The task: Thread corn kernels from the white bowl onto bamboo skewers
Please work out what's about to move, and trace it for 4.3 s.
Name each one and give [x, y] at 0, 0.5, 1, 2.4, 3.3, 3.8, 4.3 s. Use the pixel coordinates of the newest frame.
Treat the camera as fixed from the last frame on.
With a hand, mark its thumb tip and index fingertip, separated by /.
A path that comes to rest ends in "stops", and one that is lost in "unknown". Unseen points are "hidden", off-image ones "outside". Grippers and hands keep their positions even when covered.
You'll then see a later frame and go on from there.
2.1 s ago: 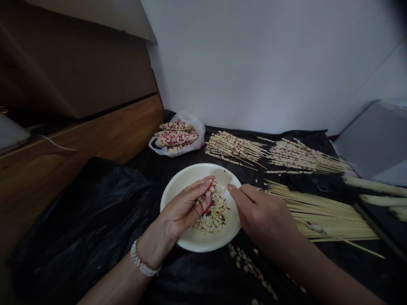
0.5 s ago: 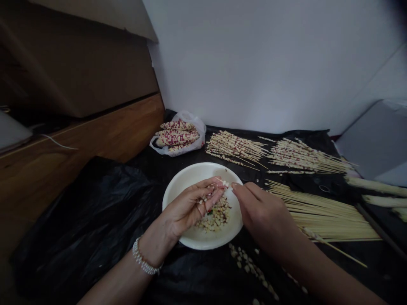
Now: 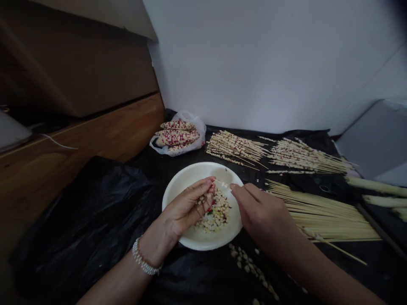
bamboo skewer with corn kernels: [299, 227] [300, 229] [301, 229] [307, 237] [287, 221] [281, 213] [292, 229]
handful of corn kernels: [203, 199] [204, 199] [203, 197] [206, 201] [203, 193] [205, 199] [213, 202]
left hand: [212, 187]/[213, 180] [213, 186]/[214, 180] [210, 183]/[211, 178] [216, 190]/[218, 184] [212, 184]/[213, 179] [216, 183]/[216, 181] [224, 186]/[220, 192]
right hand: [241, 200]/[230, 190] [243, 202]/[229, 192] [242, 202]/[230, 192] [241, 205]/[229, 190] [244, 204]/[235, 203] [237, 198]/[229, 186] [231, 194]/[230, 200]

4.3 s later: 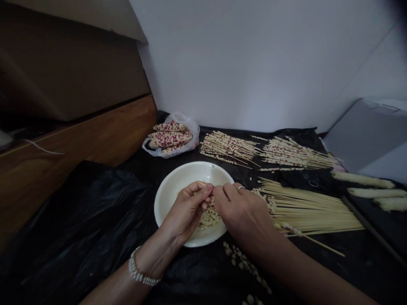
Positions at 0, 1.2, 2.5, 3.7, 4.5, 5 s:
bamboo skewer with corn kernels: [279, 224] [283, 206] [287, 205] [278, 209] [295, 216] [297, 217]
handful of corn kernels: [205, 202] [197, 197] stops
left hand: [214, 186]/[212, 192] [201, 203]/[209, 181] [203, 184]/[205, 179] stops
right hand: [222, 194]/[222, 199] [233, 192]/[227, 190] [231, 199]/[220, 188] [227, 197]/[217, 185] [231, 196]/[222, 183] [232, 198]/[221, 184]

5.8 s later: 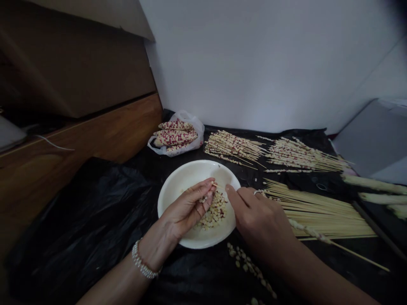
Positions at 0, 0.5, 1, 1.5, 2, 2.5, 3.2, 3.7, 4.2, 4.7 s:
bamboo skewer with corn kernels: [302, 227] [291, 229] [295, 222] [295, 222] [294, 221] [293, 221] [297, 224] [297, 225] [296, 228] [292, 231]
handful of corn kernels: [204, 198] [208, 202] [206, 190] [203, 196] [203, 197] [204, 198] [202, 197] [201, 198] [201, 198] [206, 202]
left hand: [210, 190]/[210, 180] [217, 192]/[218, 185] [211, 200]/[214, 177] [208, 185]/[216, 180] [207, 184]/[213, 179] [211, 186]/[212, 180] [209, 185]/[211, 178] [208, 186]/[208, 178] [208, 187]/[209, 180] [217, 191]/[217, 185]
right hand: [239, 200]/[228, 187] [234, 201]/[225, 188] [239, 198]/[230, 185] [238, 200]/[230, 193] [240, 201]/[228, 195] [239, 201]/[229, 196] [239, 201]/[230, 195] [239, 202]/[230, 195] [239, 202]/[229, 193] [234, 202]/[226, 192]

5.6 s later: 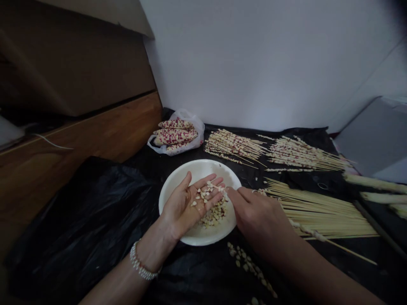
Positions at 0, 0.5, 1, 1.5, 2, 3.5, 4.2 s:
left hand: [195, 174]/[214, 174] [203, 178]/[217, 176] [212, 189]/[215, 178] [212, 190]/[217, 180] [208, 186]/[213, 178] [214, 187]/[215, 183] [197, 173]/[217, 178]
right hand: [236, 203]/[230, 203] [239, 199]/[233, 198] [238, 200]/[232, 200] [240, 201]/[232, 202] [239, 201]/[231, 199] [235, 203]/[227, 201] [235, 200]/[228, 194]

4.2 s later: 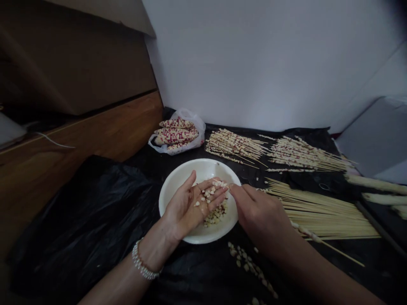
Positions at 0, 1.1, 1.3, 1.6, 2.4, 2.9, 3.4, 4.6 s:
bamboo skewer with corn kernels: [293, 224] [293, 218] [293, 216] [294, 217] [299, 218] [302, 221] [293, 218] [272, 218]
left hand: [199, 173]/[219, 177] [207, 179]/[221, 179] [214, 191]/[218, 180] [212, 187]/[215, 182] [210, 186]/[213, 178] [211, 186]/[215, 179] [214, 183]/[216, 178] [210, 179]/[217, 177]
right hand: [237, 200]/[229, 193] [237, 199]/[229, 191] [239, 197]/[232, 195] [238, 199]/[229, 192] [239, 198]/[230, 193] [240, 199]/[232, 195] [241, 199]/[229, 191] [235, 200]/[230, 205]

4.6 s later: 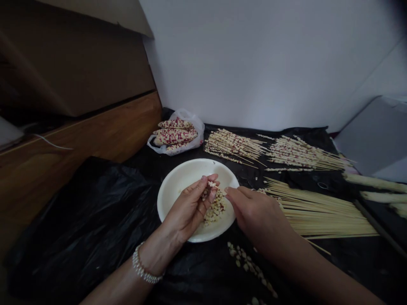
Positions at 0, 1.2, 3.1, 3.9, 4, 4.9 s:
bamboo skewer with corn kernels: [270, 218] [259, 215] [231, 203] [236, 206] [236, 207] [271, 192]
handful of corn kernels: [203, 194] [195, 190] hidden hidden hidden [194, 187]
left hand: [208, 179]/[215, 177] [199, 177]/[203, 173] unknown
right hand: [233, 201]/[229, 206] [261, 226]/[265, 246] [235, 213]/[226, 216] [238, 214]/[230, 220] [239, 214]/[231, 220] [275, 199]/[266, 192]

